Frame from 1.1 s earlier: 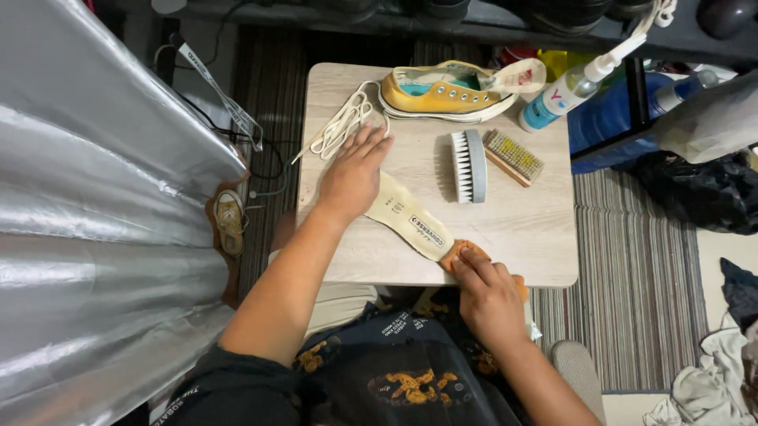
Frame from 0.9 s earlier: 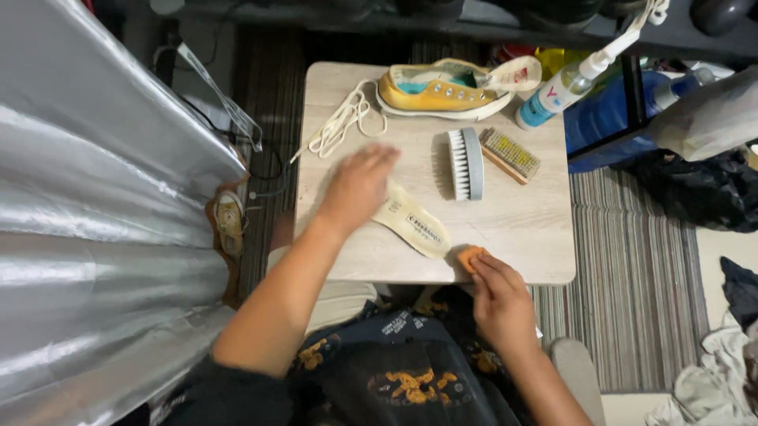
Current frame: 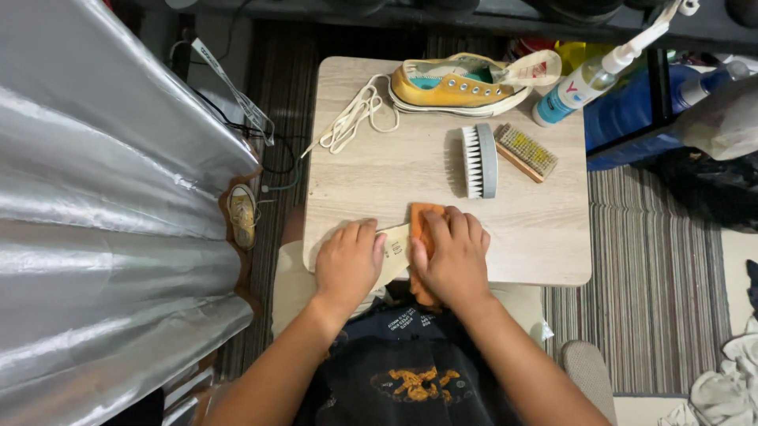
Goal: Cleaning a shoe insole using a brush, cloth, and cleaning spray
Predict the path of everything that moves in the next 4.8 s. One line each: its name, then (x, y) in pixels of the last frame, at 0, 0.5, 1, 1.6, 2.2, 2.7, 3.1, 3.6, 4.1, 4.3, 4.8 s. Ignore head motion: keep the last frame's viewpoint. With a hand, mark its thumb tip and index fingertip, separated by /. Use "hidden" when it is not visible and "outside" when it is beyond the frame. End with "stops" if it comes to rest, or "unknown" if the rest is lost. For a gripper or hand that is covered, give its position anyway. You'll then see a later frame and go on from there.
cream Converse insole: (394, 251) (394, 246) (381, 234) (380, 230) (379, 230) (380, 230) (377, 226) (391, 209) stops
orange cloth: (423, 237) (424, 248) (402, 233) (400, 215) (401, 219) (407, 202) (424, 196) (416, 252) (417, 257) (422, 271) (441, 302)
left hand: (386, 236)/(374, 221) (385, 236)/(374, 221) (363, 221)/(357, 210) (364, 222)/(358, 209) (363, 222)/(357, 209) (362, 223)/(358, 210) (350, 219)/(347, 206) (389, 246)/(372, 209) (414, 267)/(400, 265) (413, 276)/(396, 279) (426, 320)/(406, 294)
right hand: (414, 241)/(426, 214) (432, 215)/(434, 202) (403, 210)/(400, 188) (395, 179)/(398, 168) (396, 184)/(406, 174) (405, 155)/(418, 158) (430, 154)/(441, 140) (422, 255)/(423, 206) (445, 268)/(455, 225) (453, 280)/(447, 250) (443, 289)/(465, 289)

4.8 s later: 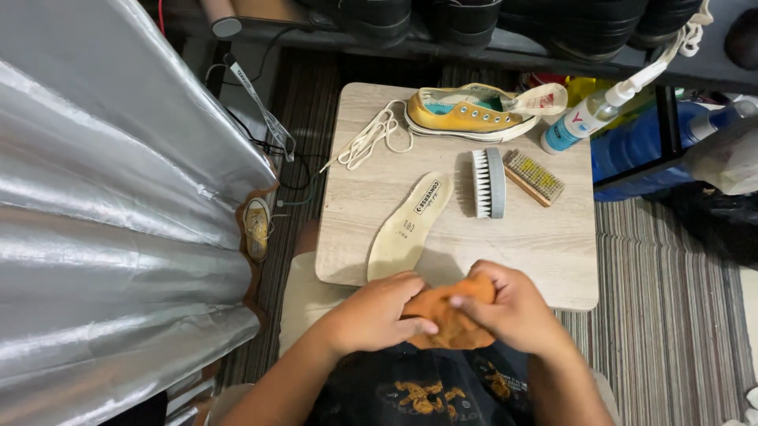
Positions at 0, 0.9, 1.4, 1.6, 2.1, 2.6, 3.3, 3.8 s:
cream Converse insole: (407, 227) (401, 241) (405, 245) (415, 229) (398, 257) (412, 240) (410, 225) (400, 241)
orange cloth: (450, 315) (433, 185) (428, 209) (446, 197) (417, 249) (430, 307) (393, 272) (489, 305)
grey brush with white bristles: (489, 182) (489, 182) (489, 182) (489, 182) (505, 186) stops
left hand: (435, 331)/(416, 305) (406, 209)/(421, 180) (454, 169)/(474, 147) (426, 152)/(452, 131) (473, 204)/(478, 189) (469, 193)/(479, 178) (473, 174)/(472, 171) (432, 204)/(443, 183)
right hand: (452, 302)/(474, 303) (412, 225)/(423, 186) (419, 235)/(410, 200) (452, 236)/(441, 202) (414, 289)/(398, 253) (475, 329)/(440, 318) (406, 318)/(382, 300) (523, 301)/(515, 286)

